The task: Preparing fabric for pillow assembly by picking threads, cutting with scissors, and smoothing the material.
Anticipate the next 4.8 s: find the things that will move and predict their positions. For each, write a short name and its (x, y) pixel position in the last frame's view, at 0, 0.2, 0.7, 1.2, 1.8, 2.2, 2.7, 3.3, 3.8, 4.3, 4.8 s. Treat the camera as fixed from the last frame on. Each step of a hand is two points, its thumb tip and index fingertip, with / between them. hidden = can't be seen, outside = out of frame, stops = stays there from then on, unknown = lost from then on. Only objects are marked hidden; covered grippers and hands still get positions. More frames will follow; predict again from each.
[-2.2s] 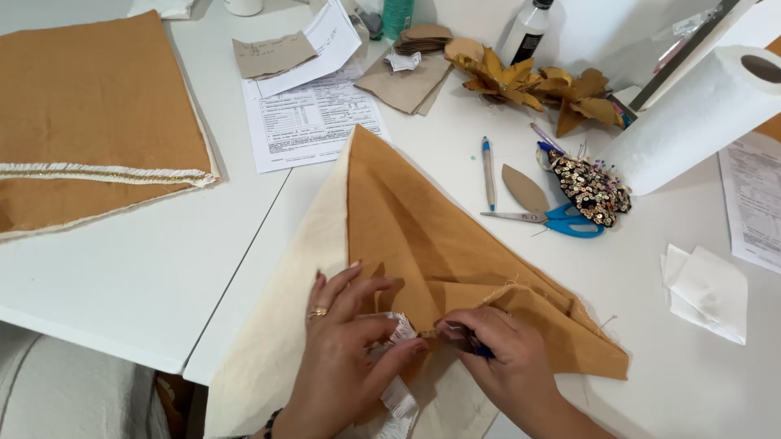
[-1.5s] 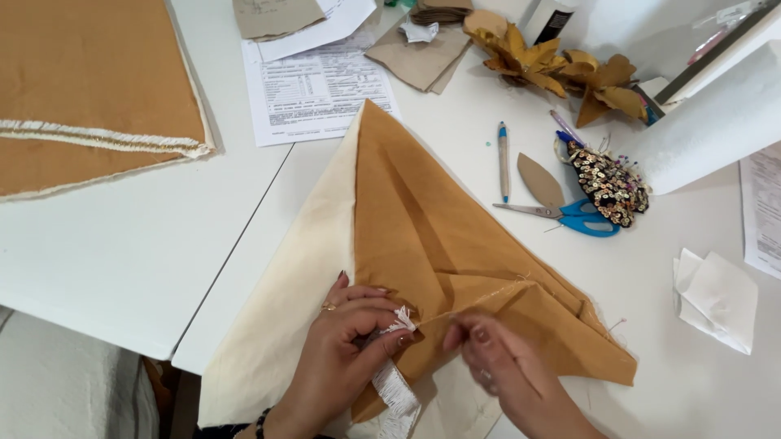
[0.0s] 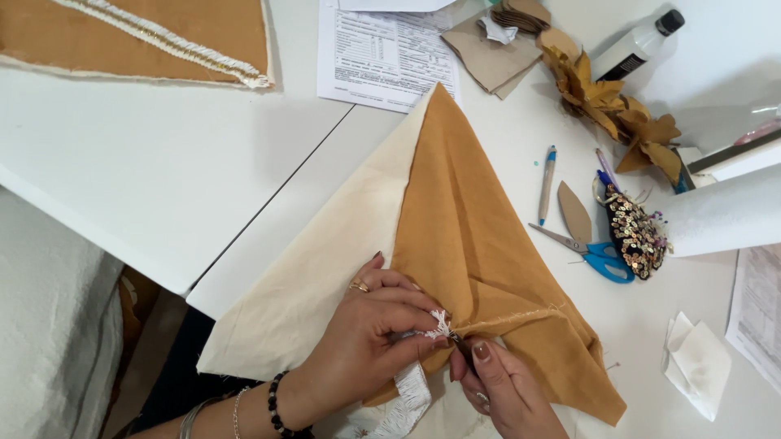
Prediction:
ochre and cream fabric piece with white fringe trim: (433, 268) (429, 266) (429, 266) (435, 267) (437, 272) (438, 270) (444, 272) (442, 261) stops
small dark blue thread snips: (466, 354) (463, 352) (458, 351) (461, 353) (497, 354) (514, 337) (522, 357) (504, 333) (473, 358) (467, 359) (464, 357)
left hand: (445, 340)/(440, 335) (442, 341)/(443, 336) (441, 339)/(445, 336) (443, 340)/(440, 341) (446, 340)/(438, 336) (442, 344)/(433, 350) (473, 348)/(450, 348) (441, 341)/(443, 337) (442, 341)/(442, 337) (435, 347)/(438, 349) (437, 348)/(439, 349)
right hand: (478, 343)/(455, 377) (474, 343)/(458, 381) (467, 345)/(446, 357) (479, 335)/(448, 362) (510, 369)/(475, 354) (483, 329)/(488, 318) (492, 344)/(494, 332) (477, 330)/(475, 320) (491, 354)/(453, 374) (487, 352)/(454, 383) (482, 351)/(452, 382)

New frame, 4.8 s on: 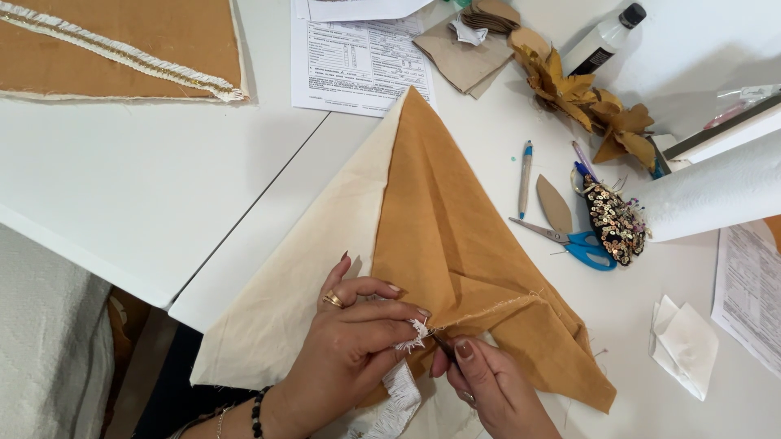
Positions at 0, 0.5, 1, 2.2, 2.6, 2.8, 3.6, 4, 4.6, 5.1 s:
ochre and cream fabric piece with white fringe trim: (420, 260) (419, 259) (420, 258) (436, 278) (442, 284) (446, 282) (428, 263) (418, 262) stops
small dark blue thread snips: (447, 350) (443, 348) (438, 347) (488, 353) (492, 355) (495, 359) (442, 355) (440, 354) stops
left hand: (415, 342)/(417, 342) (413, 341)/(416, 342) (413, 340)/(418, 341) (420, 348)/(405, 350) (422, 356)/(399, 348) (452, 346)/(421, 342) (418, 342)/(419, 339) (411, 343)/(410, 343) stops
right hand: (463, 342)/(437, 375) (456, 340)/(434, 374) (448, 336)/(431, 360) (443, 347)/(456, 316) (469, 342)/(474, 329) (474, 347)/(477, 335) (460, 349)/(434, 381) (456, 346)/(431, 381) (455, 346)/(430, 382) (449, 341)/(423, 376)

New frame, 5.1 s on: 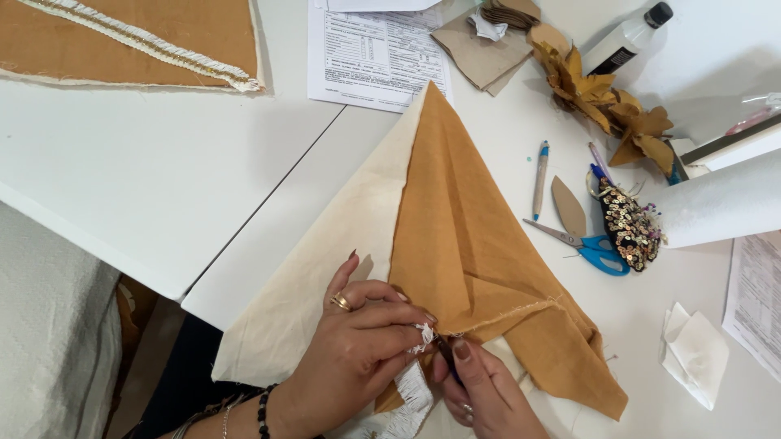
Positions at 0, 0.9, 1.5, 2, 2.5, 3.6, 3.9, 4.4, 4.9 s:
ochre and cream fabric piece with white fringe trim: (434, 265) (451, 277) (451, 279) (453, 273) (443, 268) (435, 265) (435, 265) (442, 264) (448, 263)
small dark blue thread snips: (448, 356) (464, 362) (483, 348) (484, 338) (458, 363) (449, 359) (447, 359) (441, 352) (440, 349)
left hand: (427, 345)/(427, 344) (432, 349)/(431, 349) (424, 347)/(412, 345) (442, 340)/(432, 347) (431, 345)/(432, 343) (427, 345)/(426, 341) (426, 346)/(429, 341) (425, 340)/(426, 347) (432, 344)/(427, 336)
right hand: (462, 342)/(434, 376) (477, 332)/(450, 369) (459, 341)/(465, 324) (462, 334)/(469, 315) (476, 360)/(445, 390) (465, 348)/(441, 385) (461, 345)/(444, 387) (452, 347)/(455, 390) (453, 344)/(448, 384)

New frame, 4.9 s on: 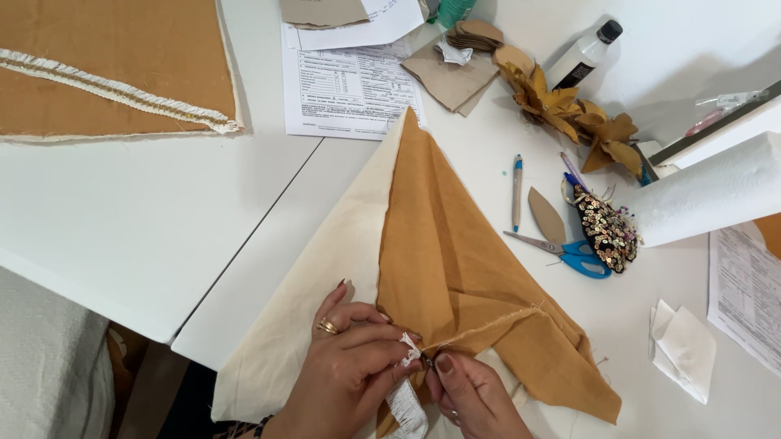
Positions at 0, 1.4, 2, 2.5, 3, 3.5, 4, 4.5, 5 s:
ochre and cream fabric piece with white fringe trim: (427, 280) (424, 280) (427, 279) (430, 289) (446, 302) (453, 299) (441, 285) (430, 280) (429, 281)
small dark blue thread snips: (430, 365) (431, 366) (431, 365) (480, 371) (487, 376) (478, 357) (445, 376) (439, 375) (438, 374)
left hand: (418, 361)/(412, 354) (411, 358)/(411, 356) (418, 362)/(417, 367) (419, 362)/(408, 366) (426, 381)/(399, 374) (434, 371)/(432, 369) (419, 366)/(419, 366) (413, 363)/(415, 364) (413, 365)/(414, 362)
right hand: (442, 359)/(441, 399) (440, 357)/(442, 401) (439, 353)/(441, 398) (439, 364)/(444, 332) (465, 363)/(463, 348) (454, 354)/(459, 335) (463, 373)/(440, 407) (453, 371)/(435, 408) (452, 367)/(433, 405)

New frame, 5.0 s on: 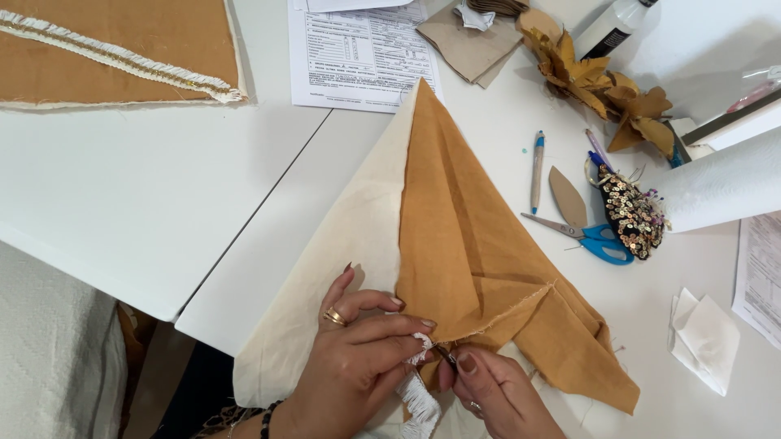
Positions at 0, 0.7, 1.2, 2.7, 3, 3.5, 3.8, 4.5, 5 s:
ochre and cream fabric piece with white fringe trim: (444, 263) (461, 264) (480, 274) (465, 264) (455, 261) (451, 263) (451, 262) (478, 271) (477, 278)
small dark blue thread snips: (449, 359) (436, 351) (494, 368) (454, 360) (450, 356) (448, 355) (445, 353) (460, 353) (491, 341)
left hand: (425, 351)/(426, 348) (427, 348)/(425, 354) (437, 353)/(434, 352) (434, 346)/(426, 346) (425, 345)/(426, 343) (424, 344)/(426, 344) (424, 336)/(426, 343) (428, 347)/(426, 349) (414, 348)/(406, 348)
right hand: (464, 353)/(443, 389) (445, 346)/(448, 393) (448, 366)/(460, 338) (470, 352)/(444, 389) (466, 348)/(442, 387) (464, 346)/(442, 387) (458, 339)/(436, 379) (480, 346)/(447, 380) (474, 339)/(480, 320)

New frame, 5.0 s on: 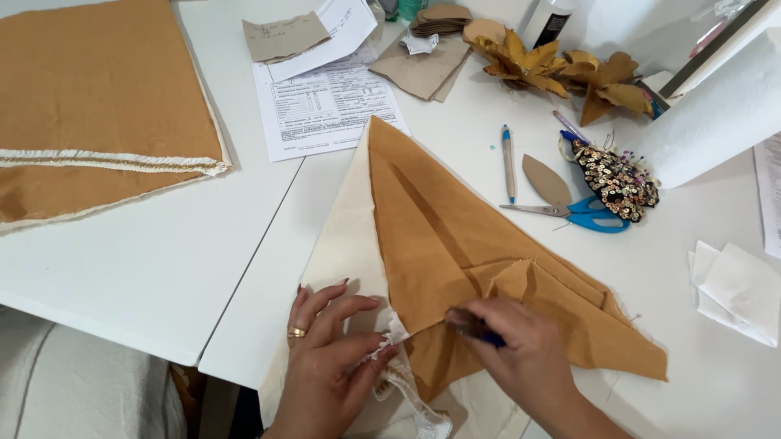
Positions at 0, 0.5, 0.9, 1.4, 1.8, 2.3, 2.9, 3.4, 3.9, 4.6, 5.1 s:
ochre and cream fabric piece with white fringe trim: (444, 273) (447, 271) (435, 269) (413, 270) (410, 273) (410, 272) (422, 267) (438, 267) (448, 274) (448, 273) (431, 269)
small dark blue thread snips: (475, 329) (479, 329) (475, 348) (440, 356) (441, 357) (436, 354) (429, 353) (464, 373) (472, 339) (470, 325) (435, 363)
left hand: (393, 348)/(387, 349) (418, 337)/(405, 346) (412, 351)/(400, 351) (398, 347)/(395, 352) (399, 349)/(393, 353) (394, 347)/(395, 352) (396, 347)/(397, 354) (401, 349)/(390, 354) (391, 355)/(380, 357) (412, 355)/(404, 355) (405, 359)/(395, 356)
right hand: (459, 331)/(459, 311) (467, 334)/(467, 309) (488, 337)/(452, 355) (449, 345)/(437, 385) (450, 347)/(439, 386) (445, 345)/(439, 386) (435, 344)/(438, 380) (436, 380)/(435, 365) (462, 337)/(456, 318) (455, 332)/(454, 310) (446, 352)/(434, 396)

